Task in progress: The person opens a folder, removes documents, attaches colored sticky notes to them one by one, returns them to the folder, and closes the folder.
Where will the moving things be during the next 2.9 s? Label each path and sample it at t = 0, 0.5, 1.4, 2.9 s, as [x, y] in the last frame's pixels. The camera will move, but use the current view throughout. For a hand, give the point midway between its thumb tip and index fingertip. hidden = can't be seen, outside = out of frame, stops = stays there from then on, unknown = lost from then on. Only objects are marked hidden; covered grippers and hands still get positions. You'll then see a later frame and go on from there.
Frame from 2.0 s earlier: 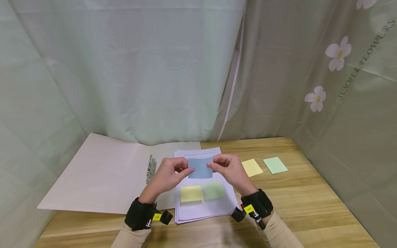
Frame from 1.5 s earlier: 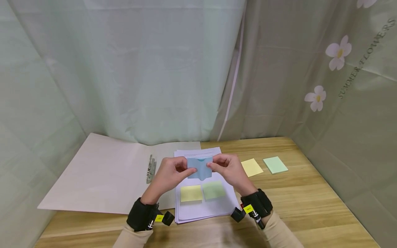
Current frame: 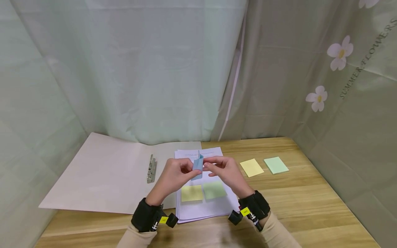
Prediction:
blue sticky note pad: hidden [198, 167] [195, 162] [190, 158]
single blue sticky note: hidden [203, 165] [211, 161] [213, 160]

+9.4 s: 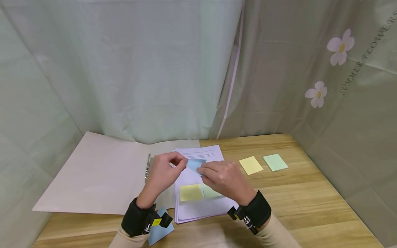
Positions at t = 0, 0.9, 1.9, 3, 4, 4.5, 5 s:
single blue sticky note: [197, 167] [198, 175] [195, 166] [194, 176] stops
left hand: [179, 163] [181, 166] [176, 164] [178, 174] stops
right hand: [193, 173] [201, 161] [198, 160] [196, 170] [196, 171] [199, 169] [192, 161]

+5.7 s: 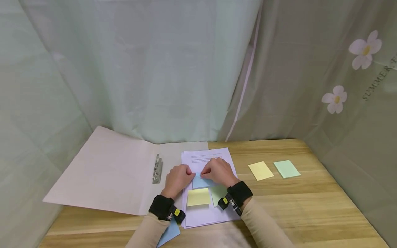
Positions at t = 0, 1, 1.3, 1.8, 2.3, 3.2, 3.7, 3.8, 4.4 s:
left hand: [185, 177] [184, 171] [198, 174] [194, 184] [188, 186] [192, 184] [197, 185] [193, 185] [183, 187]
right hand: [194, 176] [205, 180] [203, 180] [203, 180] [199, 180] [205, 181] [204, 181] [204, 181] [199, 180]

